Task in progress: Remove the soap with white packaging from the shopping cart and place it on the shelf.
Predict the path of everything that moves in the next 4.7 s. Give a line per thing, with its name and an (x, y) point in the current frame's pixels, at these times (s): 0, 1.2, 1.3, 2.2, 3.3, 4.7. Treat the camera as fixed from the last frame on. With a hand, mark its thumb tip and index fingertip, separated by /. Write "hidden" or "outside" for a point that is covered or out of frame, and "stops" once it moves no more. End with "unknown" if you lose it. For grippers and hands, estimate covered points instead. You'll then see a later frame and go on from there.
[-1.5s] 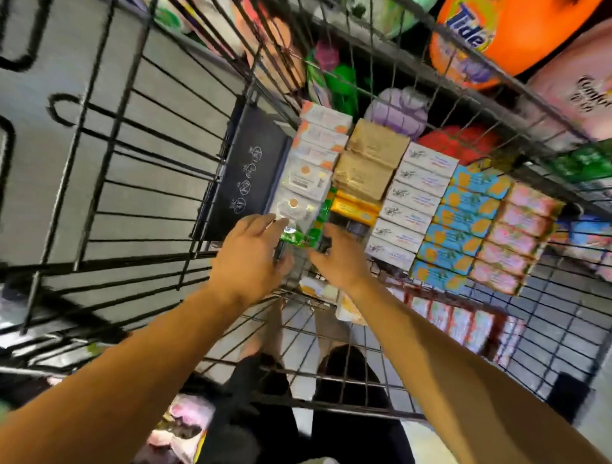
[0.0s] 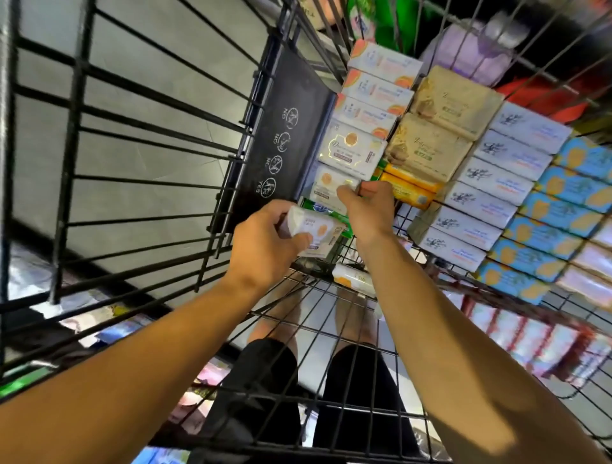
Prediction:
white soap box with orange emblem: (315, 232) outside hidden hidden hidden hidden
white soap box with orange emblem: (334, 188) outside outside hidden hidden hidden
left hand: (306, 235)/(302, 211) outside unknown
right hand: (343, 193)/(348, 193) outside outside unknown

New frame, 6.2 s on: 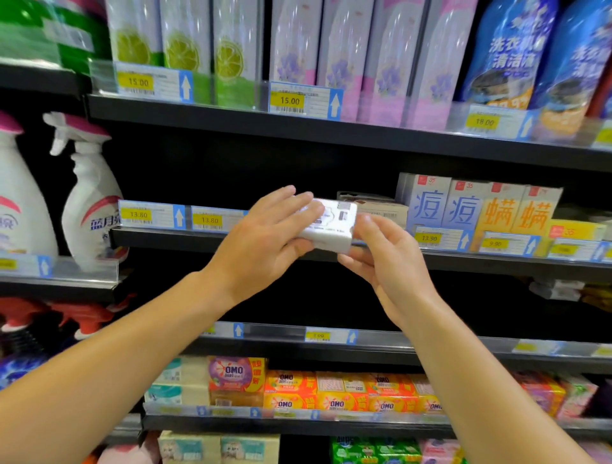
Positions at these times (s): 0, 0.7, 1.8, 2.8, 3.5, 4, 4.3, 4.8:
white soap box with orange emblem: (325, 224) (320, 209) (307, 216) hidden hidden hidden hidden hidden
left hand: (309, 238)/(314, 204) (316, 204)/(317, 206) (311, 252)/(302, 215) unknown
right hand: (360, 218)/(349, 214) (330, 294)/(344, 242) (324, 302)/(346, 249) outside unknown

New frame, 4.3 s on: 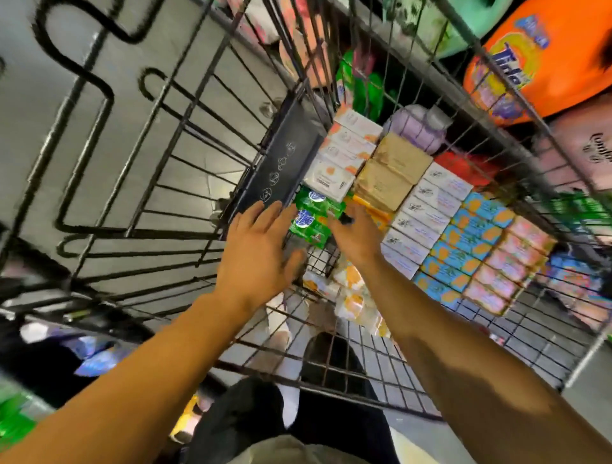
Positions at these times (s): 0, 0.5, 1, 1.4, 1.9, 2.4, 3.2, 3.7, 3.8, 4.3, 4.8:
white soap box with orange emblem: (328, 179) (326, 178) (331, 220) (309, 228) (288, 222) (291, 230) (350, 404) outside outside hidden hidden
white soap box with orange emblem: hidden hidden (332, 178) (332, 178) (332, 178) (324, 199) outside outside hidden hidden hidden
left hand: (302, 248)/(288, 210) (313, 221)/(299, 195) (314, 226)/(306, 192) (301, 229)/(295, 200) (284, 223)/(272, 199) (286, 231)/(273, 206) (329, 418)/(338, 379) unknown
right hand: (327, 216)/(342, 211) (326, 190)/(328, 200) (343, 228)/(336, 227) (326, 235)/(318, 227) (314, 199)/(334, 191) (324, 202)/(325, 219) (475, 416)/(469, 407) outside outside unknown

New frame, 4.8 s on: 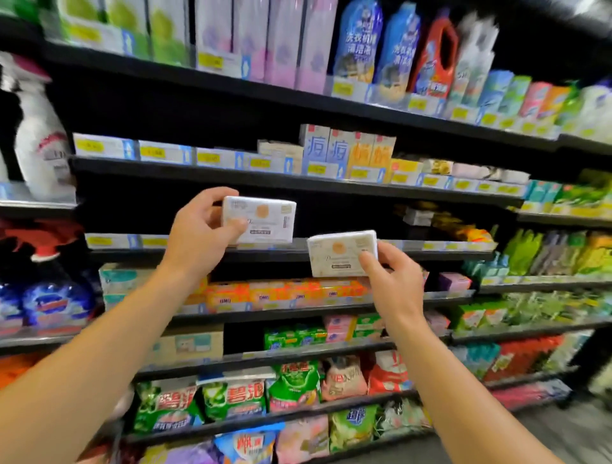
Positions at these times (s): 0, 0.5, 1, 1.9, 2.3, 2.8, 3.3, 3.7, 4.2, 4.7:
white soap box with orange emblem: (259, 220) (251, 145) (233, 133) (232, 146) (236, 146) (239, 137) (245, 146) hidden hidden hidden
white soap box with orange emblem: (342, 254) (315, 192) (277, 180) (257, 179) (260, 183) (260, 183) (260, 184) (260, 176) (248, 152) (239, 144)
left hand: (244, 218)/(239, 191) (240, 144)/(235, 121) (226, 128)/(215, 109) (216, 125)/(210, 139) (238, 142)/(235, 127) (241, 135)/(238, 122) (246, 143)/(244, 132) (254, 148)/(256, 135) (239, 167)/(242, 135) (230, 141)/(234, 129)
right hand: (364, 252)/(358, 240) (332, 191)/(329, 180) (293, 176)/(291, 170) (273, 176)/(270, 168) (276, 180)/(274, 172) (277, 181)/(274, 173) (277, 181)/(275, 172) (277, 173)/(272, 169) (267, 148)/(260, 152) (249, 190)/(265, 166)

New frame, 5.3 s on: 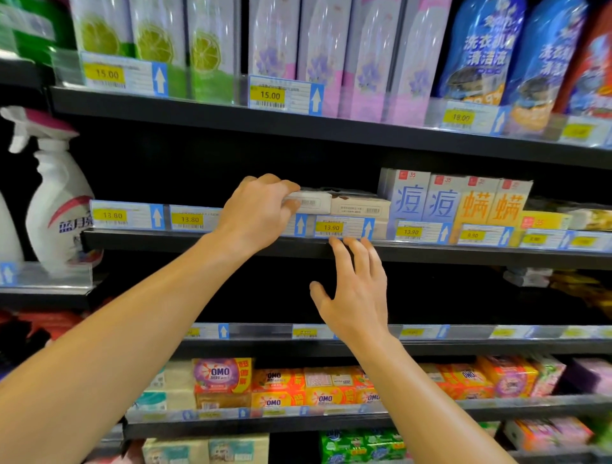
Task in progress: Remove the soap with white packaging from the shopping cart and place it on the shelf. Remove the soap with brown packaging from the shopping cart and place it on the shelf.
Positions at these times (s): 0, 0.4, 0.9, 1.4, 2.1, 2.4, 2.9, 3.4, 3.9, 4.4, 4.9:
left hand: (294, 196)/(294, 180) (295, 197)/(296, 187) (291, 195)/(296, 195) (302, 215)/(294, 180) outside outside unknown
right hand: (313, 280)/(338, 238) (311, 282)/(339, 240) (311, 280)/(337, 240) (310, 281)/(337, 236) outside outside unknown

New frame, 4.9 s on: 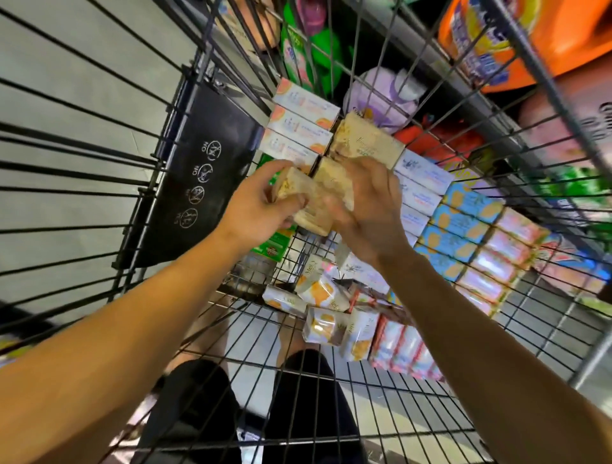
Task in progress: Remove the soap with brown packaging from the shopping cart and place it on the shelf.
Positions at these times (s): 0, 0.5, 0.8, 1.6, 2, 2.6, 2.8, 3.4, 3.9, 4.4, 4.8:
brown wrapped soap bar: (305, 201) (291, 203) (288, 209) hidden hidden hidden hidden hidden hidden hidden hidden
brown wrapped soap bar: (367, 143) (359, 148) (360, 162) outside hidden hidden hidden hidden hidden hidden hidden
left hand: (301, 198)/(296, 166) (289, 203)/(277, 174) (289, 213)/(275, 179) unknown
right hand: (325, 195)/(344, 163) (356, 178)/(383, 139) (359, 191)/(385, 146) outside unknown

